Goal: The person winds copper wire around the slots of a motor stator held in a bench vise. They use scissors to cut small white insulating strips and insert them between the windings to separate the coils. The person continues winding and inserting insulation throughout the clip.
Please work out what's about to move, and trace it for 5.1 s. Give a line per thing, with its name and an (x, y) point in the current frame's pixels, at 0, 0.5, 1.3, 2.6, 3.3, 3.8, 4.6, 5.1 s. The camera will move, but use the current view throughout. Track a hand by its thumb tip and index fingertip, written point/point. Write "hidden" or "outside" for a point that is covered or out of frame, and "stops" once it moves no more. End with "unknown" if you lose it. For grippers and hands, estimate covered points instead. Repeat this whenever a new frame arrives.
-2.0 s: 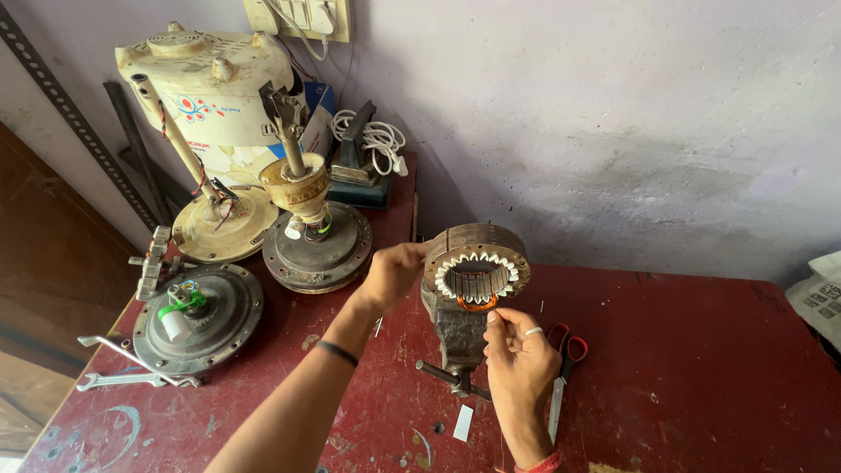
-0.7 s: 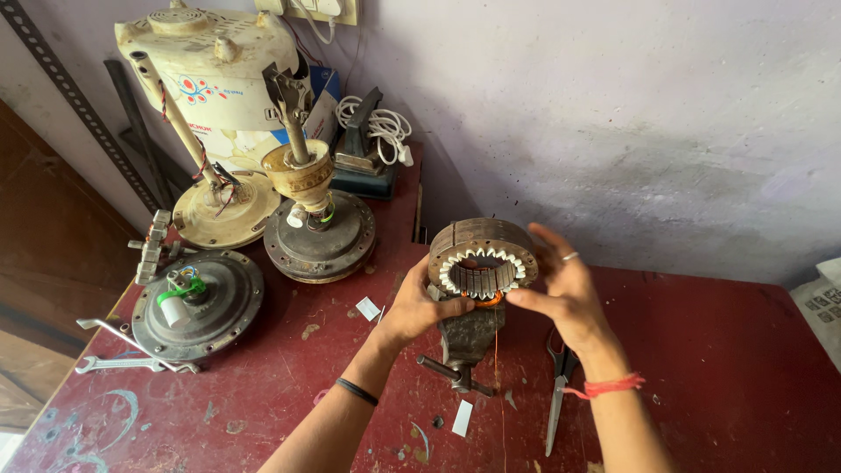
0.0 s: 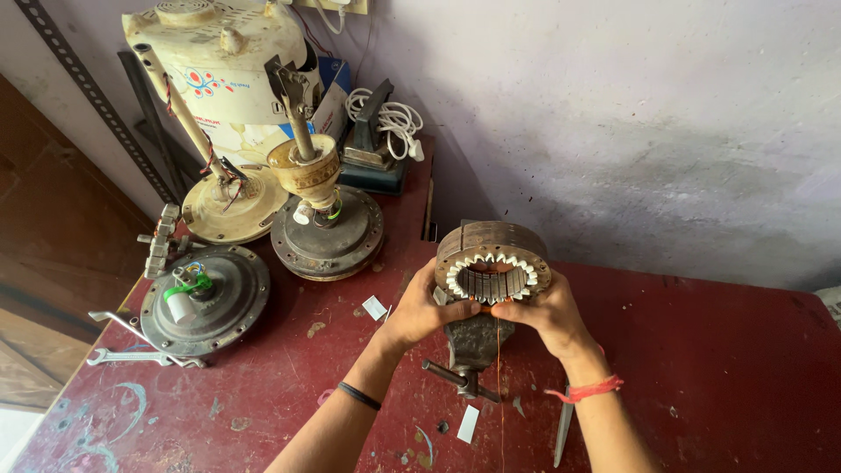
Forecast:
left hand: (480, 312)/(472, 260) (479, 311)/(473, 265) (477, 309)/(480, 276) (474, 309)/(477, 265) (473, 307)/(478, 255) (471, 310)/(472, 241) (472, 308)/(477, 252) (470, 308)/(475, 239)
right hand: (499, 310)/(496, 266) (498, 303)/(502, 263) (503, 317)/(537, 303) (509, 307)/(507, 325) (502, 312)/(504, 314) (505, 306)/(508, 306) (508, 314)/(512, 314) (495, 321)/(503, 316)

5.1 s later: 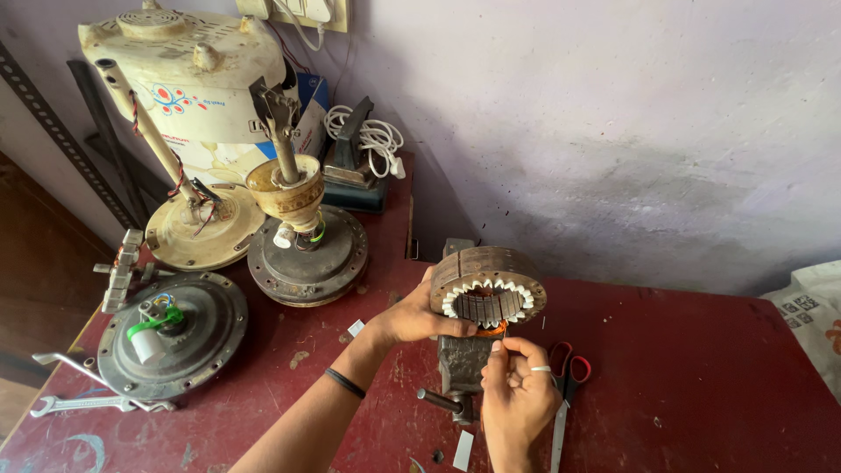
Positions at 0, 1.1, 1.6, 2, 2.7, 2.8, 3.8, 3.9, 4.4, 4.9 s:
left hand: (471, 333)/(470, 261) (482, 340)/(478, 278) (480, 337)/(469, 266) (479, 337)/(469, 267) (478, 338)/(482, 294) (477, 338)/(484, 296) (472, 332)/(465, 269) (473, 330)/(466, 271) (477, 333)/(474, 286) (478, 335)/(476, 291)
right hand: (496, 347)/(504, 341) (507, 333)/(504, 298) (509, 334)/(498, 289) (504, 336)/(518, 290) (517, 364)/(519, 362) (513, 372)/(515, 372) (494, 323)/(522, 281) (496, 320)/(524, 283) (502, 330)/(521, 281) (503, 338)/(516, 283)

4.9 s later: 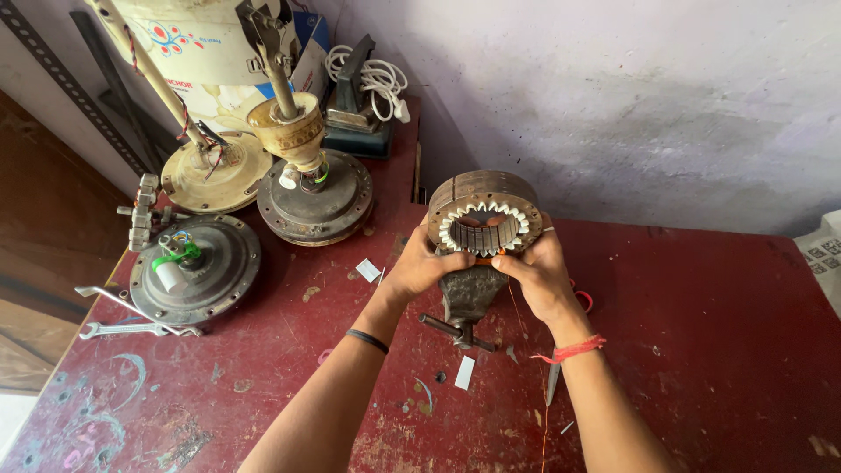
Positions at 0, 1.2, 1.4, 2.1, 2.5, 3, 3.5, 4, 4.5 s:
red and black scissors: (555, 374) (555, 374) (555, 374) (555, 374) (606, 343) (564, 378) (565, 441) (679, 372) (533, 364)
white insulating strip: (464, 372) (464, 372) (464, 372) (459, 357) (448, 363) (436, 371) (399, 300) (421, 284) (461, 285)
left hand: (471, 260)/(472, 221) (366, 285)/(364, 277) (427, 405)/(440, 372) (444, 377)/(468, 357) (428, 377)/(464, 366) (438, 358)/(435, 350) (392, 297)/(387, 302) (418, 282)/(412, 284) (466, 285)/(468, 275)
right hand: (494, 261)/(510, 211) (570, 336)/(573, 310) (551, 409)/(551, 377) (563, 394)/(559, 370) (542, 369)/(538, 345) (596, 380)/(553, 330) (596, 426)/(588, 409) (641, 412)/(633, 395) (472, 393)/(495, 354)

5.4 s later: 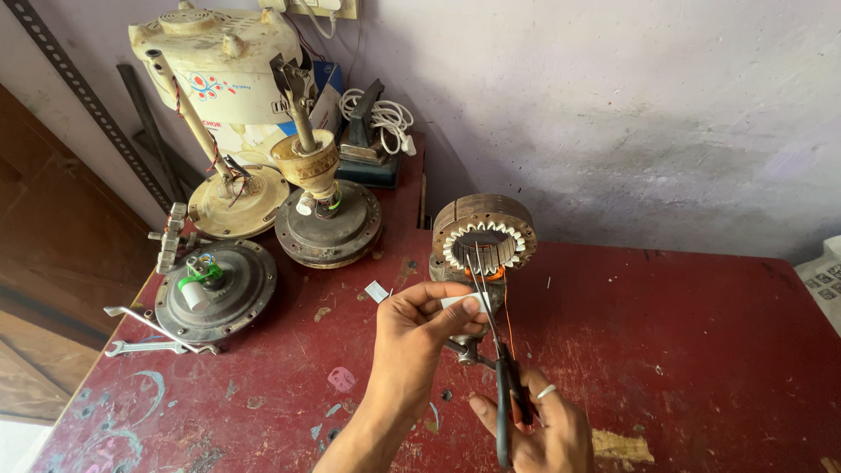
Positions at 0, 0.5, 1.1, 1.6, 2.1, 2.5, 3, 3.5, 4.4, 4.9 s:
red and black scissors: (499, 348) (501, 353) (530, 365) (501, 361) (503, 358) (504, 360) (503, 358) (503, 360) (501, 365) (510, 366)
white insulating strip: (464, 304) (464, 305) (474, 301) (477, 292) (483, 297) (484, 298) (482, 297) (482, 298) stops
left hand: (472, 301)/(475, 294) (471, 302)/(474, 295) (488, 312)/(478, 279) (482, 306)/(478, 276) (490, 309)/(487, 283) (490, 309)/(486, 282) (489, 308)/(485, 283) (487, 309)/(484, 284) (483, 307)/(480, 284) (482, 309)/(478, 282)
right hand: (475, 397)/(499, 376) (480, 405)/(503, 404) (503, 423)/(525, 410) (479, 411)/(503, 393) (479, 409)/(498, 397) (479, 409)/(499, 401) (478, 410)/(501, 407) (477, 413)/(499, 414) (478, 413)/(502, 427) (483, 418)/(499, 404)

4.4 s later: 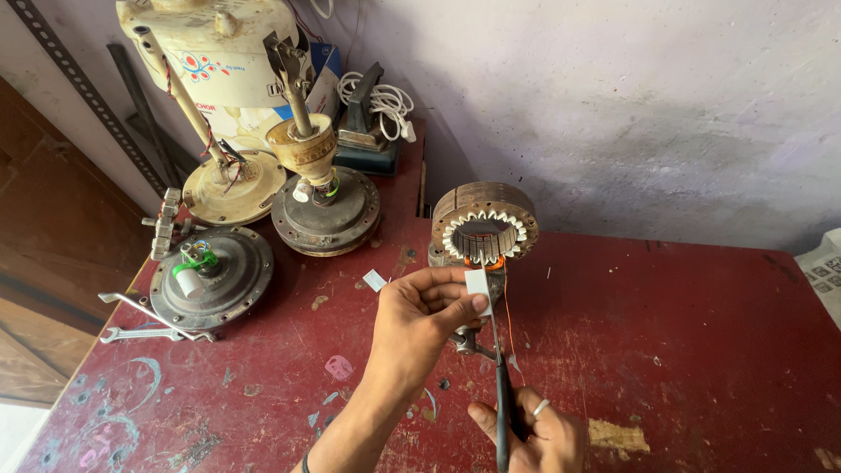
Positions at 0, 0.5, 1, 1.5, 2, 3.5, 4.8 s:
red and black scissors: (499, 357) (509, 359) (495, 360) (497, 358) (493, 355) (495, 359) (588, 348)
white insulating strip: (478, 290) (475, 293) (473, 295) (473, 295) (474, 298) (482, 322) (458, 307)
left hand: (483, 300)/(480, 276) (482, 303)/(477, 274) (471, 284)/(479, 288) (469, 286)/(476, 286) (470, 288)/(477, 288) (480, 302)/(482, 317) (453, 301)/(457, 287)
right hand: (476, 405)/(500, 419) (481, 411)/(497, 396) (472, 423)/(489, 403) (475, 422)/(490, 402) (472, 416)/(490, 395) (476, 417)/(484, 413) (558, 381)/(565, 393)

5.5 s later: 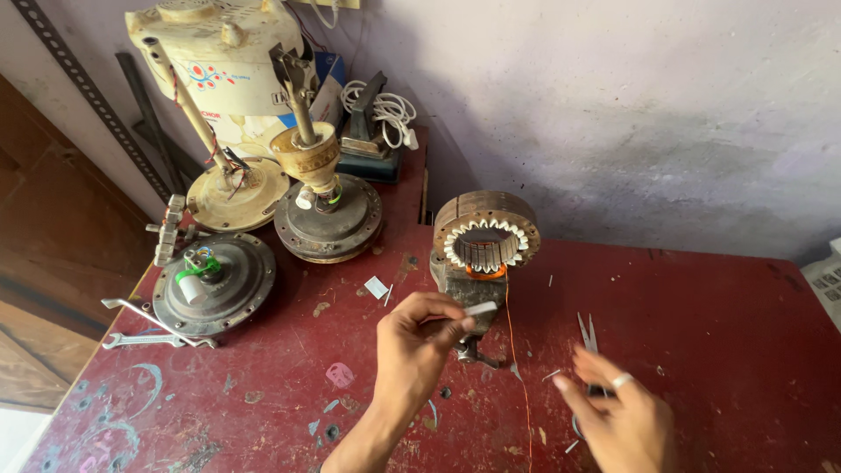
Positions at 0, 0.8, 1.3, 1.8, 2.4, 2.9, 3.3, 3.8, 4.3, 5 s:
red and black scissors: (593, 357) (593, 357) (593, 357) (593, 357) (594, 378) (554, 378) (496, 360) (492, 359) (492, 364) (525, 365)
white insulating strip: (480, 309) (471, 248) (467, 249) (462, 276) (457, 313) (454, 300) (456, 300) (459, 308) (458, 313) (455, 321)
left hand: (469, 323)/(464, 316) (406, 341)/(409, 329) (411, 341)/(413, 333) (477, 344)/(489, 355) (456, 308)/(466, 306) (464, 301)/(469, 300) (474, 298)/(478, 299) (475, 305)/(479, 306) (477, 311)/(477, 309) (472, 320)/(474, 320)
right hand: (568, 385)/(588, 360) (473, 280)/(476, 253) (466, 267)/(469, 252) (471, 386)/(475, 359) (595, 427)/(617, 399) (532, 443)/(542, 378) (469, 402)/(492, 361) (465, 403)/(482, 365) (463, 402)/(482, 370) (490, 398)/(511, 379)

